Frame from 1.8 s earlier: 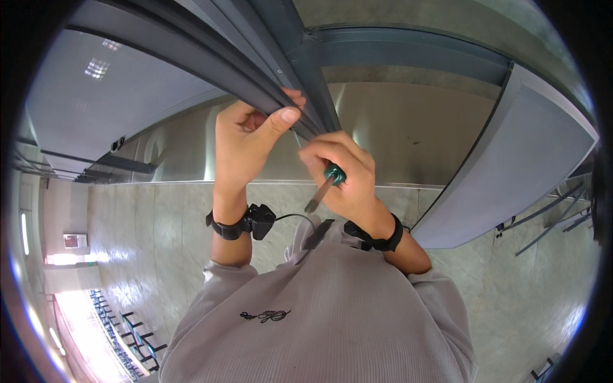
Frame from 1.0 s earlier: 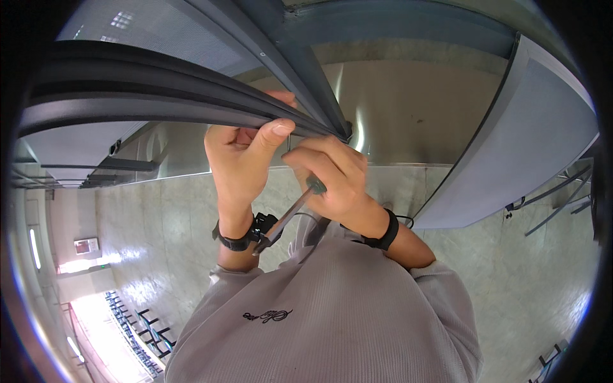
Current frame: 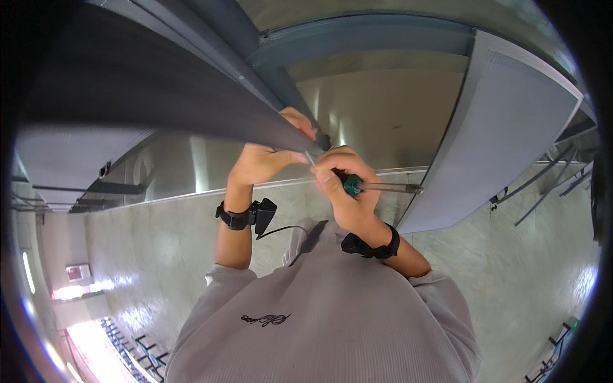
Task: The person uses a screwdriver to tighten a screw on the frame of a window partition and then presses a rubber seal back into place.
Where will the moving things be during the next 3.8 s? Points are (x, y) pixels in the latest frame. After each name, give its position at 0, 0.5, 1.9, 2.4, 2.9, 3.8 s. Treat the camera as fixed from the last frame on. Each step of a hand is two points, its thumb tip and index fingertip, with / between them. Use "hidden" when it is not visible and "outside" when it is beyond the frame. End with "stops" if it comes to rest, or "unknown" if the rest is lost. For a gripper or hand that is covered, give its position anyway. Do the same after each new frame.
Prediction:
green-handled screwdriver: (354, 186) (404, 182) (360, 207) (349, 228) (343, 226) (341, 226)
long grey frame strip: (268, 127) (370, 141) (324, 186) (251, 174) stops
silver screw: (310, 159) (382, 162) hidden (276, 194) (279, 199) (276, 201)
left hand: (308, 165)/(311, 135) (370, 165)/(363, 141) (323, 209)/(318, 194) (270, 195)/(270, 183) (273, 202)/(271, 187) (270, 199)/(270, 190)
right hand: (319, 174)/(320, 168) (376, 165)/(378, 153) (331, 202)/(338, 196) (343, 232)/(354, 220) (335, 231)/(346, 222) (330, 230)/(342, 222)

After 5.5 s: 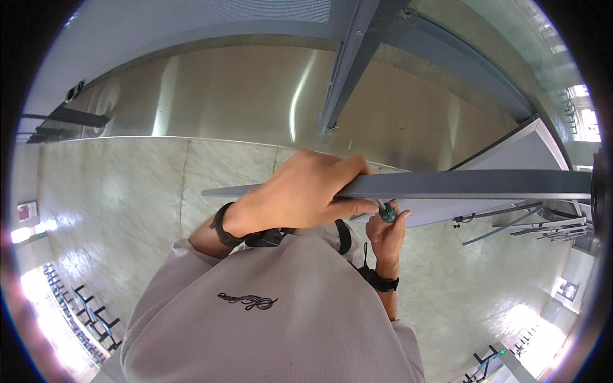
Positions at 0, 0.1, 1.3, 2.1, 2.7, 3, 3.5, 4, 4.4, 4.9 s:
green-handled screwdriver: (387, 214) (386, 211) (404, 236) (402, 233) (386, 237) (382, 233) (441, 253) (443, 247) (437, 246) (427, 218)
long grey frame strip: (369, 187) (365, 184) (350, 155) (382, 173) (365, 181) (339, 184) (339, 173) (324, 179) (319, 177) (305, 167)
silver screw: hidden hidden (350, 189) (370, 202) (370, 206) (369, 208) (368, 211) (364, 208) (358, 205) (336, 192)
left hand: (359, 208)/(359, 177) (356, 209)/(358, 174) (357, 201)/(370, 152) (374, 198)/(375, 174) (360, 219)/(362, 182) (359, 228)/(360, 196) (361, 218)/(356, 177) (356, 211)/(345, 169) (352, 210)/(339, 170) (351, 204)/(338, 168)
right hand: (408, 212)/(387, 208) (413, 212)/(391, 209) (446, 262)/(437, 241) (375, 215)/(393, 206) (360, 220)/(363, 226) (366, 224)/(366, 222) (507, 275)/(488, 289) (512, 267)/(494, 286) (508, 268)/(490, 287) (491, 259)/(486, 227)

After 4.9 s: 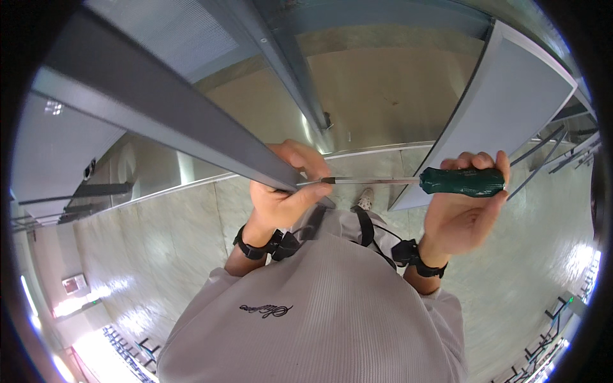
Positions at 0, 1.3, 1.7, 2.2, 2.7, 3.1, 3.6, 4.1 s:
green-handled screwdriver: (425, 181) (404, 203) (400, 200) (400, 208) (391, 212) (392, 214) (389, 203) (393, 193)
long grey frame strip: (271, 169) (264, 163) (260, 170) (262, 166) (254, 175) (257, 179) (257, 182) (262, 163)
silver screw: (308, 183) (291, 177) (289, 186) (291, 179) (283, 187) (286, 187) (285, 187) (291, 176)
left hand: (331, 190)/(298, 161) (313, 189)/(292, 161) (315, 211)/(286, 165) (311, 200)/(285, 157) (307, 217)/(275, 166) (309, 212)/(276, 168) (305, 214)/(274, 171) (307, 191)/(286, 164)
right hand: (513, 204)/(495, 169) (482, 239)/(463, 192) (478, 219)/(450, 196) (485, 235)/(455, 208) (446, 235)/(442, 209) (452, 241)/(440, 212) (447, 222)/(441, 195) (455, 206)/(436, 189)

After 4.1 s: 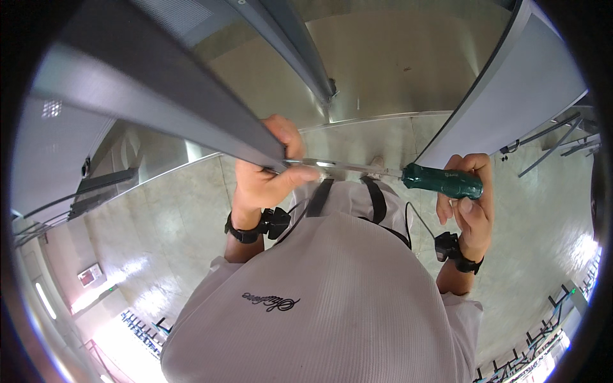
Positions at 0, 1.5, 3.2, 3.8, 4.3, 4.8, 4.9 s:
long grey frame strip: (261, 148) (430, 223) (437, 204) (436, 199) (434, 201) (421, 194) (417, 190)
left hand: (314, 176)/(288, 147) (393, 222)/(405, 211) (409, 223)/(385, 205) (400, 214)/(380, 199) (398, 215)/(381, 201) (381, 196)/(381, 189) (377, 192)/(382, 185)
right hand: (478, 197)/(455, 172) (456, 182)/(428, 185) (448, 181)/(418, 194) stops

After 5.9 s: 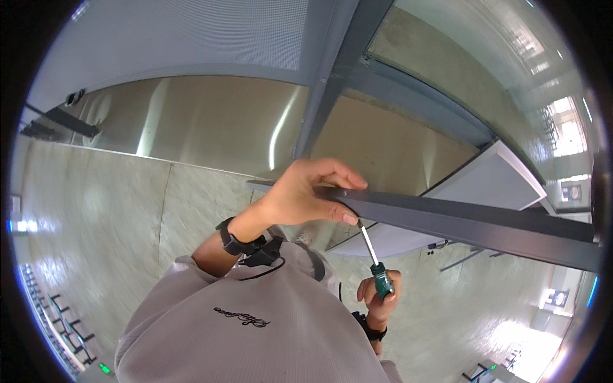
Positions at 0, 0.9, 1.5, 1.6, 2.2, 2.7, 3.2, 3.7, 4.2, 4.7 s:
green-handled screwdriver: (378, 270) (371, 233) (370, 203) (371, 203) (329, 198) (283, 213) (278, 242) (255, 234) (253, 222) (259, 228)
long grey frame strip: (356, 201) (364, 129) (360, 97) (360, 94) (342, 91) (295, 93) (299, 102) (288, 103) (253, 92) (253, 92)
silver screw: hidden (366, 142) (358, 111) (359, 109) (337, 103) (288, 102) (297, 117) (285, 121) (247, 107) (249, 109)
left hand: (355, 220)/(356, 191) (353, 149)/(346, 127) (349, 116)/(345, 110) (349, 116)/(345, 110) (326, 109)/(326, 100) (317, 111)/(285, 93) (329, 124)/(294, 97) (313, 136)/(278, 116) (289, 115)/(227, 117) (288, 118)/(228, 118)
right hand: (396, 301)/(380, 278) (375, 287)/(378, 265) (380, 261)/(382, 238) (380, 264)/(382, 239) (312, 262)/(342, 242) (270, 269)/(307, 246) (273, 276)/(305, 265) (263, 264)/(277, 261) (269, 254)/(258, 243) (278, 256)/(271, 251)

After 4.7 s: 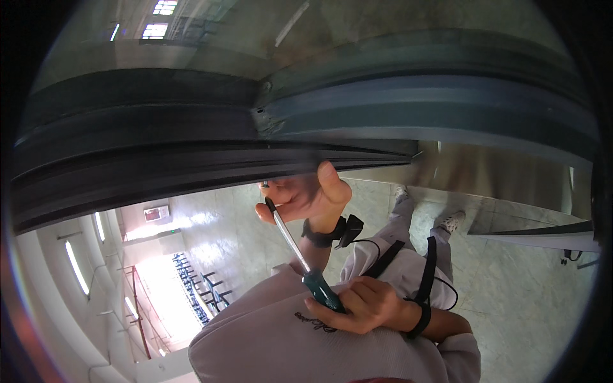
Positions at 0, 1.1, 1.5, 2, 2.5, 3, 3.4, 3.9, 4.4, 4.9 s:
green-handled screwdriver: (313, 279) (394, 277) (439, 252) (444, 105) (462, 118) (424, 141) (442, 115) (433, 124) (384, 126) (303, 199)
long grey frame strip: (263, 163) (291, 141) (333, 101) (424, 101) (426, 103) (399, 103) (402, 88) (403, 94) (342, 106) (272, 166)
silver screw: (264, 185) (301, 155) (355, 122) (371, 147) (399, 151) (378, 149) (387, 130) (369, 144) (310, 168) (269, 186)
left hand: (321, 166)/(248, 203) (346, 141)/(309, 138) (377, 127)/(359, 125) (419, 144)/(410, 135) (421, 164)/(420, 162) (409, 165)/(397, 161) (418, 161)/(404, 153) (408, 156)/(397, 152) (363, 144)/(340, 144) (344, 156)/(310, 160)
right hand: (332, 302)/(315, 304) (390, 305)/(390, 305) (405, 263)/(399, 278) (378, 147)/(405, 158) (400, 163)/(461, 170) (379, 164)/(435, 180) (386, 146)/(446, 160) (376, 155)/(395, 178) (332, 164)/(337, 178) (288, 222)/(277, 236)

